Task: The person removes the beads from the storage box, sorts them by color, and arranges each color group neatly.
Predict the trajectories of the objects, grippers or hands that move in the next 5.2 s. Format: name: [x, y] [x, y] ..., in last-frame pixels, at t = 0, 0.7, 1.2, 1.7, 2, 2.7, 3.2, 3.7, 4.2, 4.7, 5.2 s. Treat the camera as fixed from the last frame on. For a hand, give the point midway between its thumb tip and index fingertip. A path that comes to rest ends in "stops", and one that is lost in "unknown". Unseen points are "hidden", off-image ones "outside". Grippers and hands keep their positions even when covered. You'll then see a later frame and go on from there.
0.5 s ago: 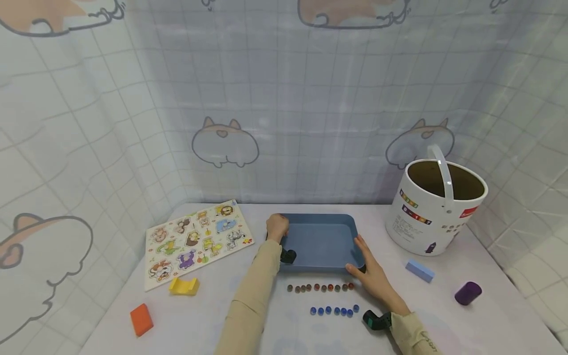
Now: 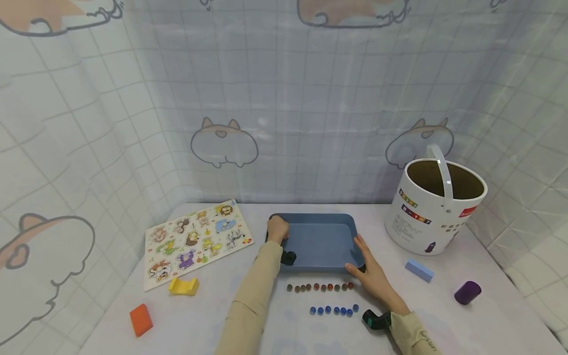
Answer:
left hand: [278, 232] [289, 236] [292, 302] [297, 316] [298, 297] [279, 221] [277, 223] [279, 227] [286, 228] [280, 229] [272, 279]

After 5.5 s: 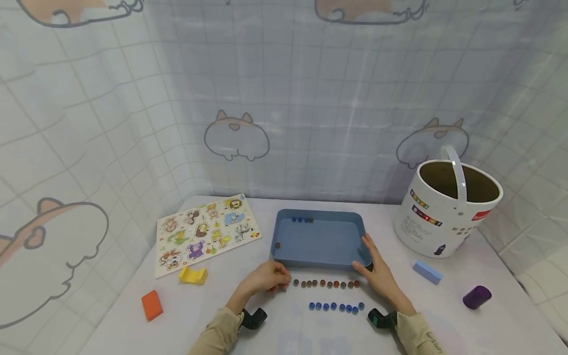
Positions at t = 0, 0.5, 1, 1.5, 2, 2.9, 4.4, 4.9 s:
left hand: [282, 282] [284, 279] [290, 236] [306, 210] [309, 216] [303, 215] [277, 281] [286, 225]

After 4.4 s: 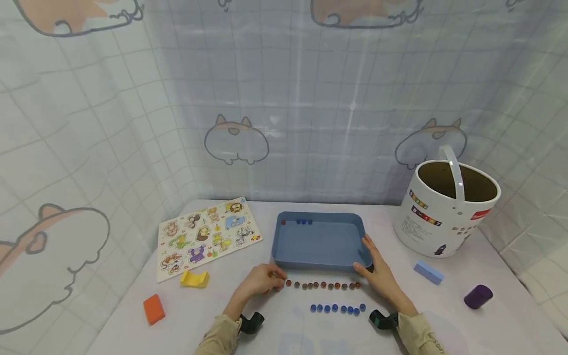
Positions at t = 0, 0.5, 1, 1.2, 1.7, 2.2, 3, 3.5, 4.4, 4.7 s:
left hand: [277, 283] [286, 227] [302, 217] [303, 219] [301, 229] [298, 227] [296, 303] [303, 310] [289, 219] [286, 224]

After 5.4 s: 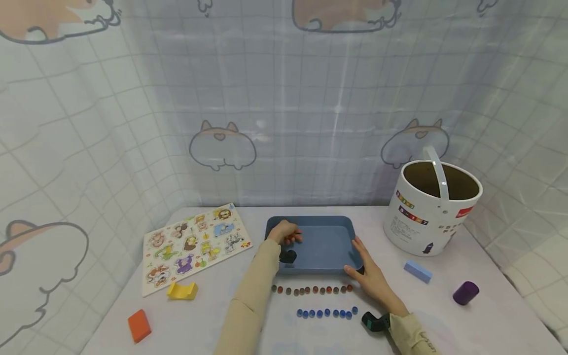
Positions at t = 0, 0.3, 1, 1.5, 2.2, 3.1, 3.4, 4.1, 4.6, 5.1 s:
left hand: [292, 231] [279, 229] [297, 225] [297, 235] [293, 235] [286, 316] [289, 314] [283, 300] [280, 224] [277, 222]

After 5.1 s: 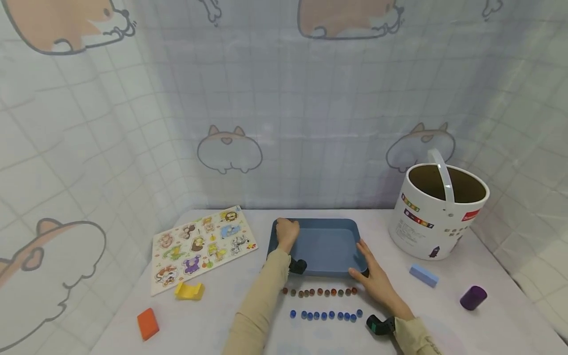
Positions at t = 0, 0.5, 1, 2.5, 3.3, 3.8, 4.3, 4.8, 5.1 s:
left hand: [282, 224] [276, 228] [285, 235] [274, 310] [281, 320] [285, 318] [285, 241] [277, 224] [276, 227]

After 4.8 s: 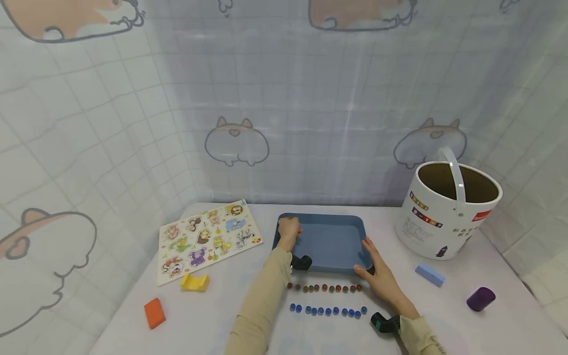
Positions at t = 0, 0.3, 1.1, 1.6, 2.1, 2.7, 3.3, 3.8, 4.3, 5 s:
red glass bead: [285, 223] [285, 223] [285, 223] [285, 223] [285, 223] [285, 223] [285, 223] hidden hidden [304, 224]
left hand: [283, 220] [281, 223] [297, 235] [296, 233] [281, 226] [297, 235] [331, 224] [331, 226] [331, 227] [300, 223]

